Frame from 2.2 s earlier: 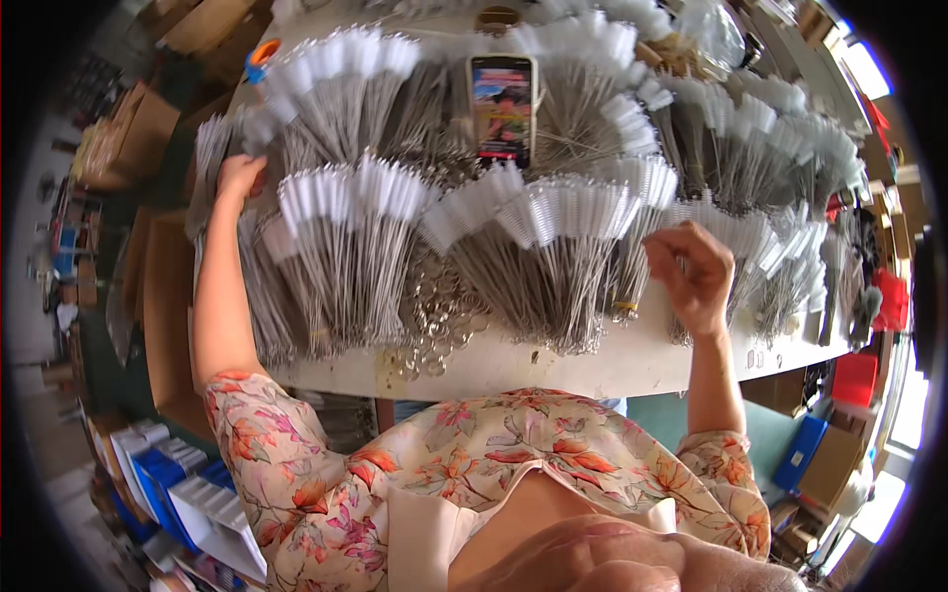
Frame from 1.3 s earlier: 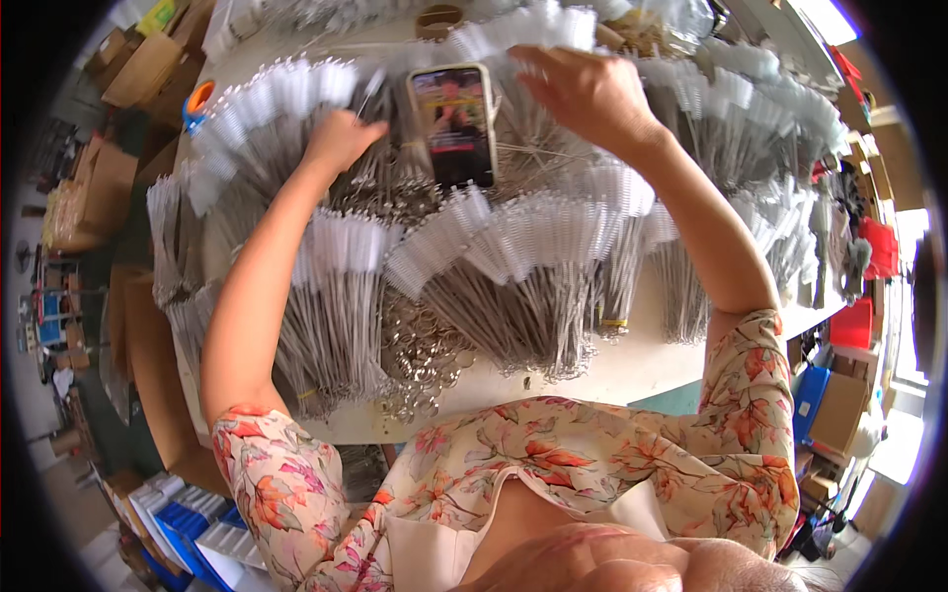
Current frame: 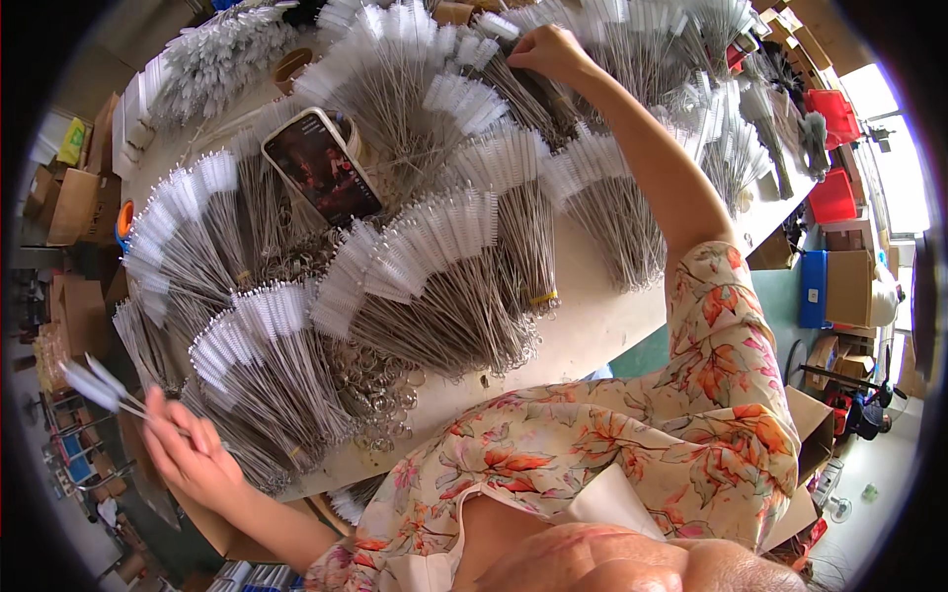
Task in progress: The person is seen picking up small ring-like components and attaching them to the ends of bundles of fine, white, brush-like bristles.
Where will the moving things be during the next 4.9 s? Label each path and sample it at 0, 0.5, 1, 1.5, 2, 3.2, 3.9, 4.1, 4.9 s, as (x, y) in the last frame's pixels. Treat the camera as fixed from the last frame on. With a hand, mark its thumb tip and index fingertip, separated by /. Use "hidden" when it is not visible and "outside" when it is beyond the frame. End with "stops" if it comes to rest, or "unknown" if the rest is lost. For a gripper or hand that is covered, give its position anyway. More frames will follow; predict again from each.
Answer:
bunch of white-bristled wire brushes: (121, 397) (203, 479) (228, 504) (246, 498) (266, 411) (488, 466) (525, 399) (485, 430) (493, 478)
small metal ring: hidden hidden hidden hidden hidden hidden (421, 445) (431, 470) (451, 530)
left hand: (153, 416)/(156, 382) (236, 494)/(236, 468) (258, 514)/(258, 491) (277, 512)/(285, 494) (352, 464)/(336, 446) (474, 520)/(461, 515) (430, 451)/(426, 450) (433, 472)/(431, 467) (436, 517)/(440, 524)
right hand: (513, 60)/(514, 52) (534, 41)/(540, 38) (573, 46)/(586, 49) (500, 63)/(515, 56) (450, 337)/(404, 321) (475, 513)/(478, 512) (488, 444)/(481, 438) (455, 486)/(450, 476) (466, 544)/(459, 537)

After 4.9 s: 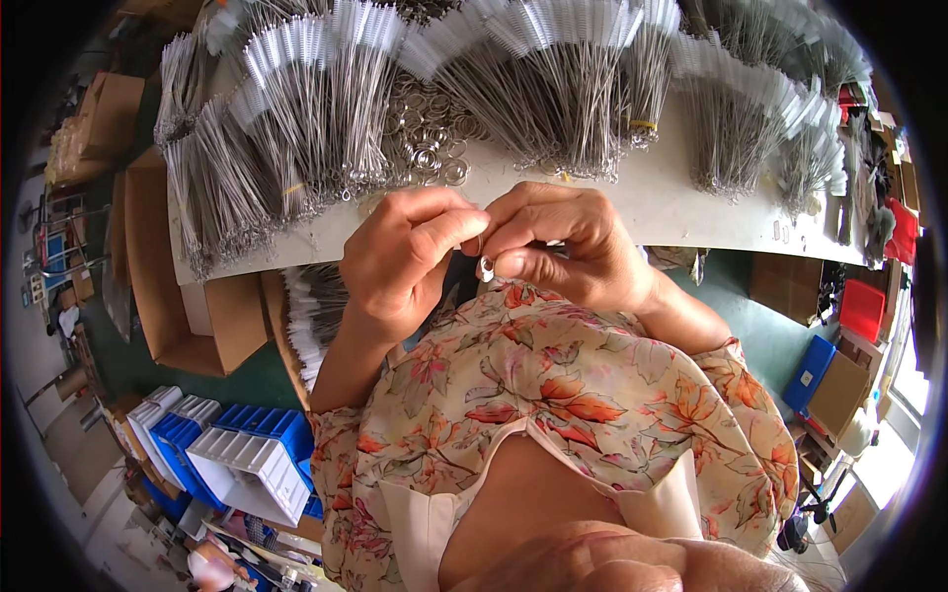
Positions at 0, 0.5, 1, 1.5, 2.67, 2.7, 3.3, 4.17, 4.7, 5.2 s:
bunch of white-bristled wire brushes: (533, 252) (611, 203) (601, 185) (492, 208) (566, 203) stops
small metal ring: (480, 249) (472, 240) (454, 227) (460, 197) (463, 206) stops
bunch of white-bristled wire brushes: hidden hidden hidden hidden hidden hidden hidden (263, 36) (249, 83) (329, 97)
left hand: (466, 224)/(482, 208) (464, 228)/(475, 215) (454, 236)/(453, 198) (447, 219)/(436, 182) (201, 195)/(201, 204) (202, 193)/(202, 201) (209, 131)/(212, 124) (273, 78)/(274, 55) (268, 118)/(291, 99) (330, 121)/(365, 119)
right hand: (501, 265)/(492, 256) (507, 276)/(493, 261) (490, 257)/(477, 241) (475, 204)/(469, 208) (469, 83)/(475, 78) (461, 68)/(469, 64) (516, 59)/(520, 61) (752, 92)/(754, 97) (824, 129)/(822, 125) (838, 115)/(826, 109)

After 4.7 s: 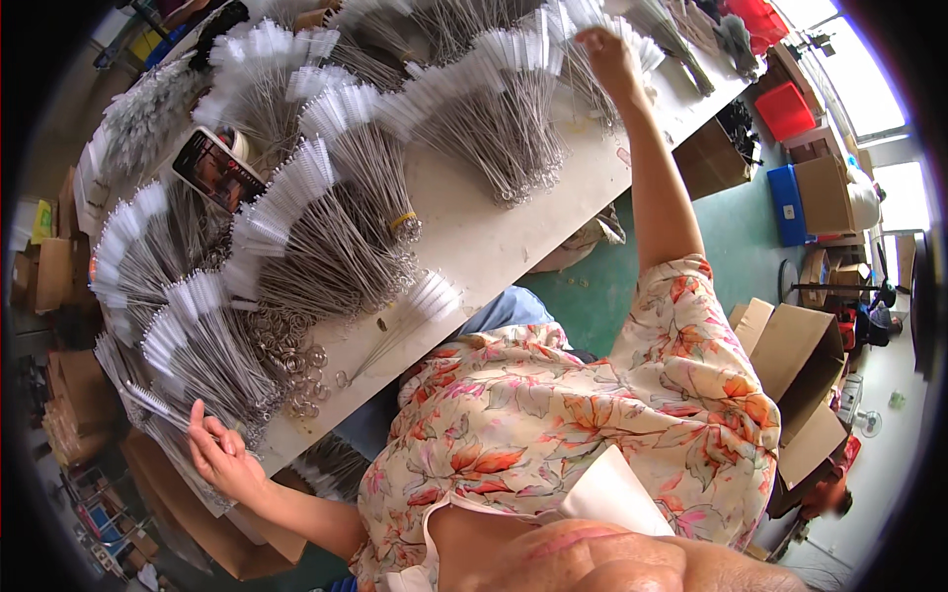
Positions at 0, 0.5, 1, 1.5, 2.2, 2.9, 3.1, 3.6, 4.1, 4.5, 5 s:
bunch of white-bristled wire brushes: (403, 329) (403, 329) (403, 329) (403, 329) (403, 329) (403, 329) (403, 329) (403, 329) (358, 397) (349, 424) (333, 400)
small metal ring: (341, 379) (341, 379) (341, 379) (341, 379) (341, 379) (341, 379) (341, 379) (341, 379) (321, 411) (329, 437) (308, 418)
bunch of white-bristled wire brushes: (166, 410) (208, 399) (262, 447) (278, 460) (317, 457) (354, 417) (357, 433) (572, 242) (397, 363) (361, 425) (310, 434)
left hand: (191, 425)/(194, 400) (219, 414)/(236, 395) (290, 409)/(268, 401) (303, 424)/(271, 414) (311, 418)/(294, 420) (361, 471)/(303, 357) (366, 449)/(335, 429) (327, 409)/(320, 403) (315, 419)/(309, 410) (317, 440)/(311, 432) (303, 432)/(281, 426)
right hand: (582, 38)/(580, 34) (559, 22)/(549, 29) (292, 431)/(246, 400) (275, 500)/(225, 459) (245, 364)/(231, 377) (345, 419)/(340, 414) (353, 429)/(362, 425) (502, 264)/(501, 260) (360, 414)/(354, 411) (351, 436)/(353, 431) (302, 431)/(307, 428)

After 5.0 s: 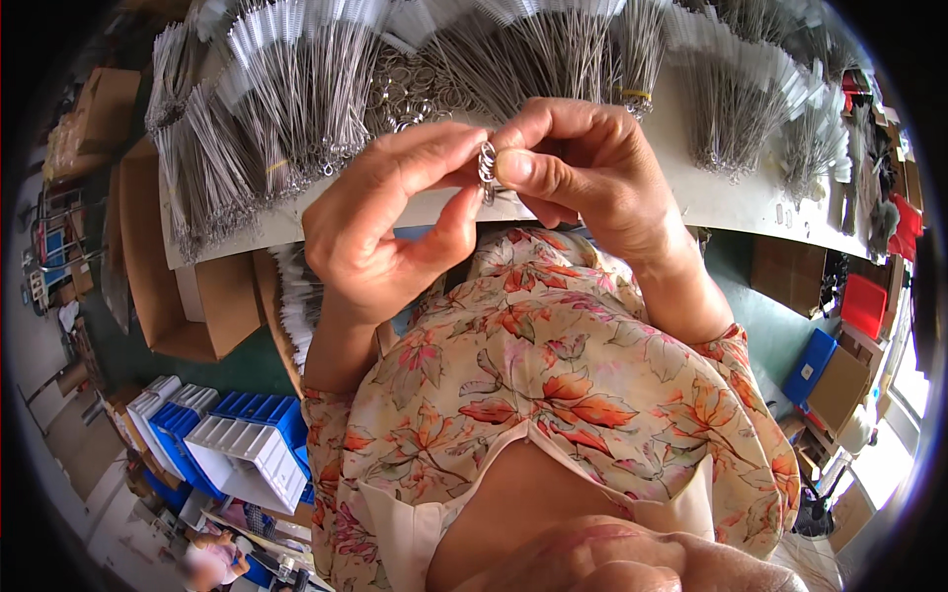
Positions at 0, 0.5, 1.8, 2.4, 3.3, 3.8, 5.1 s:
bunch of white-bristled wire brushes: (495, 172) (488, 289) (149, 483) (243, 487) (337, 387) (325, 384) hidden
small metal ring: (486, 160) (436, 208) (222, 265) (290, 354) hidden hidden hidden
bunch of white-bristled wire brushes: (504, 175) (486, 201) (251, 320) (265, 400) (349, 377) (338, 374) hidden
left hand: (465, 172)/(462, 134) (431, 183)/(432, 158) (189, 300)/(192, 289) (294, 371)/(287, 347) (371, 383)/(368, 382) (334, 376)/(336, 381) outside/(230, 16)
right hand: (507, 160)/(495, 167) (488, 200)/(476, 197) (269, 295)/(256, 268) (317, 345)/(332, 345) (362, 296)/(356, 301) (360, 293)/(354, 298) outside

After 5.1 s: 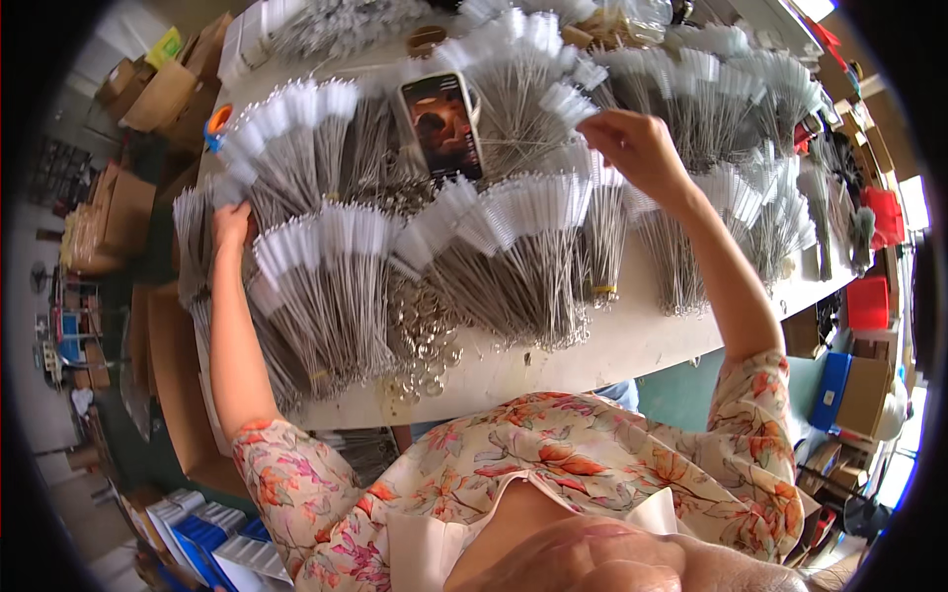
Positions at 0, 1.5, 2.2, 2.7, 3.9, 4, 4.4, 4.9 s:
bunch of white-bristled wire brushes: hidden (384, 87) (298, 158) (479, 379) (535, 431) (546, 432) (502, 489) (594, 414)
left hand: (247, 198)/(246, 213) (376, 112)/(370, 120) (266, 214)/(296, 208) (473, 396)/(485, 392) (485, 489)/(415, 390) (509, 498)/(473, 407) (506, 489)/(496, 490) (432, 362)/(429, 360)
right hand: (589, 135)/(586, 128) (612, 86)/(613, 82) (673, 109)/(676, 103) (732, 46)/(718, 56) (484, 429)/(473, 425) (490, 451)/(484, 444) (497, 479)/(497, 488) (537, 405)/(537, 401)

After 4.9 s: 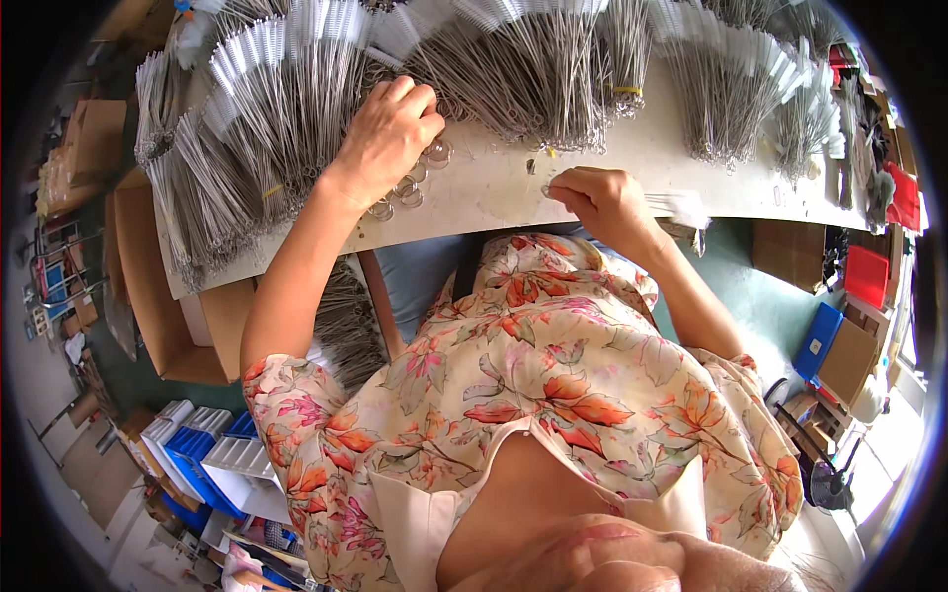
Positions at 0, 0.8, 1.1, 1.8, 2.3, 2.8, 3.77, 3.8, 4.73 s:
bunch of white-bristled wire brushes: (637, 203) (596, 186) (541, 156) (636, 152) (489, 154) (568, 175) stops
small metal ring: hidden hidden (458, 136) (458, 186) (451, 155) (459, 165) hidden hidden (426, 191)
few thin wire brushes: hidden hidden hidden hidden hidden hidden (176, 50) (164, 56) (182, 145)
white-tipped wire brushes: hidden hidden hidden hidden hidden hidden (564, 5) (601, 3) (837, 125)
left hand: (429, 133)/(426, 128) (427, 116)/(425, 111) (462, 100)/(461, 107) (462, 184)/(466, 134) (457, 151)/(445, 104) (425, 132)/(426, 96) (221, 71)/(219, 70) (197, 85)/(194, 82) (200, 157)/(202, 166)
right hand: (561, 191)/(561, 191) (533, 166)/(526, 166) (511, 123)/(496, 130) (503, 197)/(496, 186) (487, 133)/(473, 144) (476, 172)/(474, 164) outside/(557, 0) outside (833, 102)/(824, 94)

